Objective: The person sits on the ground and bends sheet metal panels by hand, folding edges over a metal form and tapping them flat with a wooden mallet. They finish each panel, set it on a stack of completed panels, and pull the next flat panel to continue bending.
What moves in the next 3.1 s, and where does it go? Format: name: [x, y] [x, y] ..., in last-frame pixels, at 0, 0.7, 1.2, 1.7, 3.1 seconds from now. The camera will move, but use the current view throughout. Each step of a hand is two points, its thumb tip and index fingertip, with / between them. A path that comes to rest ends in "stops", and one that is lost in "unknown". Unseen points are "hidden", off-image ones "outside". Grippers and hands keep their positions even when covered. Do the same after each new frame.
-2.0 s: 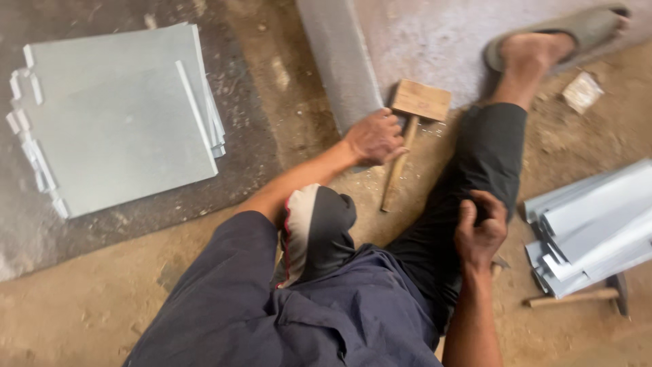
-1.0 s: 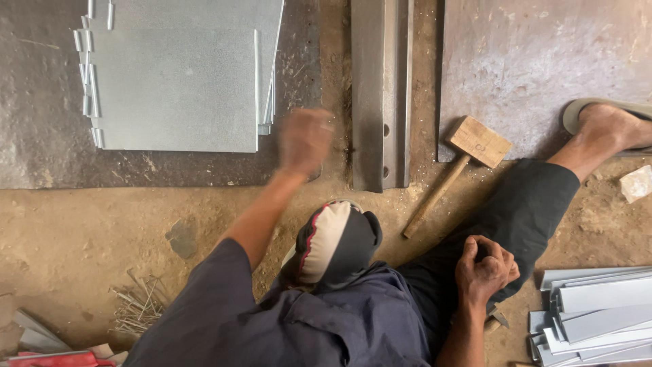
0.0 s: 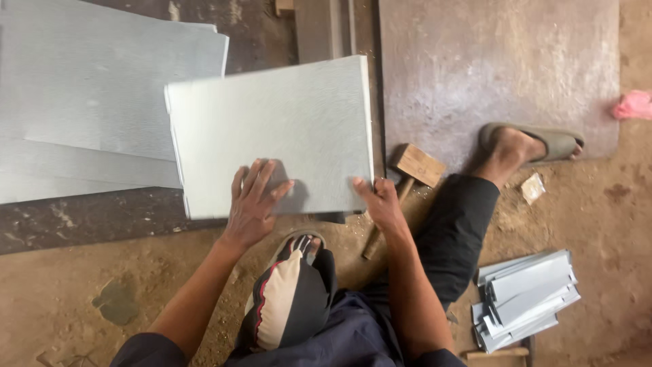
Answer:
galvanized sheet metal panel with tabs: [271, 138] [269, 119] [277, 129] [274, 130] [275, 121]
left hand: [285, 212]/[292, 180] [330, 165]/[321, 104] [329, 169]/[324, 105] unknown
right hand: [355, 178]/[351, 189] [347, 150]/[361, 170] [350, 157]/[364, 168] [353, 153]/[363, 163] [356, 109]/[350, 116]

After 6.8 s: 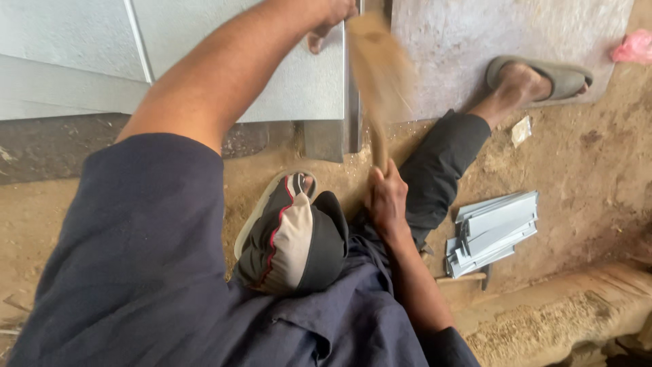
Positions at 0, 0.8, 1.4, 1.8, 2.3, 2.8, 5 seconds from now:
wooden mallet: [379, 76] [405, 36] outside outside outside outside [376, 97]
right hand: [378, 164]/[377, 169] [378, 141]/[375, 147] [376, 113]/[377, 117] [373, 83]/[375, 105] [383, 64]/[382, 80] [382, 75]/[367, 105] [368, 171]/[359, 195]

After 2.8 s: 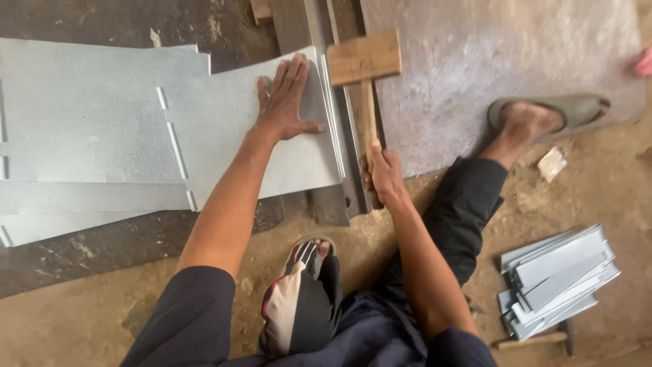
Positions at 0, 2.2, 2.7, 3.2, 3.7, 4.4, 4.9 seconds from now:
wooden mallet: [365, 67] [372, 161] [410, 152] stops
galvanized sheet metal panel with tabs: [250, 131] [258, 128] [256, 130] [241, 115] [255, 139] [270, 135] [270, 131]
left hand: [325, 136]/[306, 62] [313, 134]/[317, 90] [250, 92]/[233, 79] [210, 184]/[205, 176] [245, 202]/[256, 202] [312, 165]/[303, 139] [318, 165]/[304, 90]
right hand: [375, 141]/[368, 168] [381, 229]/[376, 254] [409, 212]/[418, 198] [448, 238]/[466, 236] [465, 181]/[475, 197] [345, 187]/[347, 189] [348, 183]/[347, 186]

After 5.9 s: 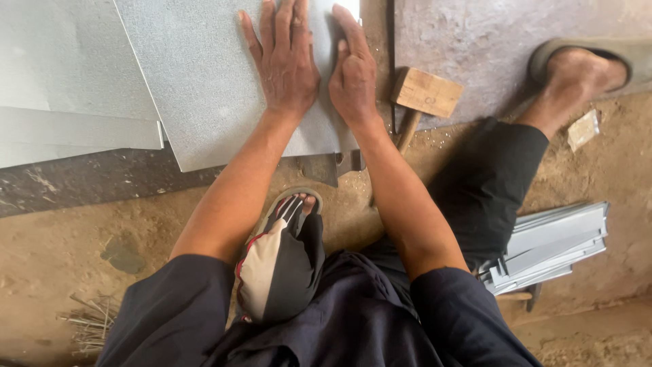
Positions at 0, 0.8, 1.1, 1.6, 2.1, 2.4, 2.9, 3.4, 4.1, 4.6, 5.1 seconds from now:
wooden mallet: [425, 100] [425, 100] [426, 108] [378, 111] [376, 135] [386, 145] [403, 109] [444, 98] [426, 69] [458, 41] [381, 18]
galvanized sheet metal panel with tabs: [244, 66] [235, 67] [235, 73] [232, 71] [232, 70] [232, 70] [236, 61] [234, 64] [237, 65] [238, 62] [234, 57]
left hand: [306, 34]/outside [332, 58]/[348, 13] [298, 102]/[335, 62] [296, 95]/[325, 63] unknown
right hand: [346, 45]/[339, 14] [386, 125]/[401, 120] [395, 161]/[388, 175] [391, 178]/[374, 201] [388, 200]/[373, 219] [386, 206]/[373, 227] [393, 178]/[378, 194] [411, 167]/[391, 179] [395, 145]/[380, 157] [402, 119]/[387, 134] [391, 101]/[375, 120]

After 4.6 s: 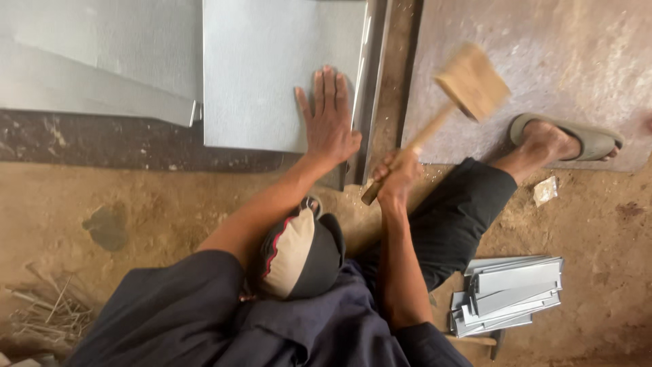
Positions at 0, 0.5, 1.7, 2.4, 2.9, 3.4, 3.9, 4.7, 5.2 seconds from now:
wooden mallet: [466, 91] [410, 65] [403, 5] [416, 125] [424, 153] stops
galvanized sheet metal panel with tabs: [282, 71] [280, 67] [281, 64] [279, 78] [281, 68] [328, 31] [359, 164] [370, 145] [74, 92]
left hand: [353, 125]/[336, 74] [357, 101]/[339, 43] [344, 76]/[341, 41] [333, 76]/[340, 55] [300, 137]/[327, 117] [262, 94]/[231, 33] [249, 124]/[262, 109] [333, 94]/[308, 24] [4, 161]/outside
right hand: [406, 150]/[391, 161] [400, 133]/[384, 147] [385, 111]/[382, 138] [375, 207]/[371, 220] [400, 192]/[395, 203] [406, 158]/[385, 136] [412, 202]/[402, 193] [424, 183]/[408, 188] [422, 159]/[414, 152]

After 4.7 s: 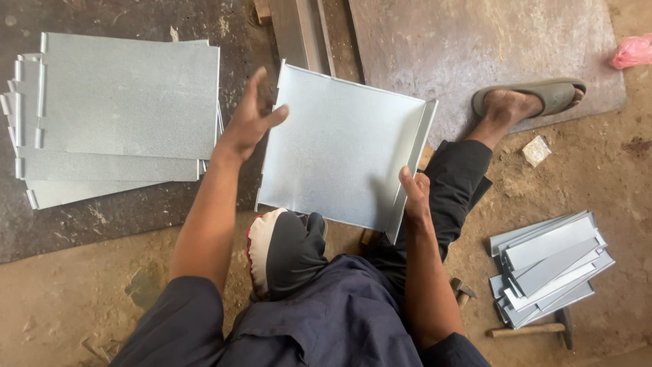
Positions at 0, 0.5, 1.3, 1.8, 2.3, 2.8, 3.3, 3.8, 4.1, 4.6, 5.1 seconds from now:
galvanized sheet metal panel with tabs: [344, 151] [109, 174] [86, 321] [91, 314] [43, 318] [71, 268] [84, 218] [70, 217] [52, 251] [80, 257] [80, 257]
left hand: [294, 114]/[263, 74] [62, 235]/[45, 220] outside outside outside [83, 322]/[32, 337] [96, 275]/[47, 289] [60, 271]/[40, 282] [27, 303]/[14, 316] [122, 346]/outside outside
right hand: [399, 167]/[391, 179] [397, 152]/[390, 150] [401, 186]/[398, 189] [392, 191]/[392, 192] [388, 192]/[389, 192] [388, 193]/[390, 193] [385, 191]/[388, 192] [391, 190]/[392, 193] [391, 192]/[392, 194] [392, 195]/[394, 196] [398, 194]/[399, 198]

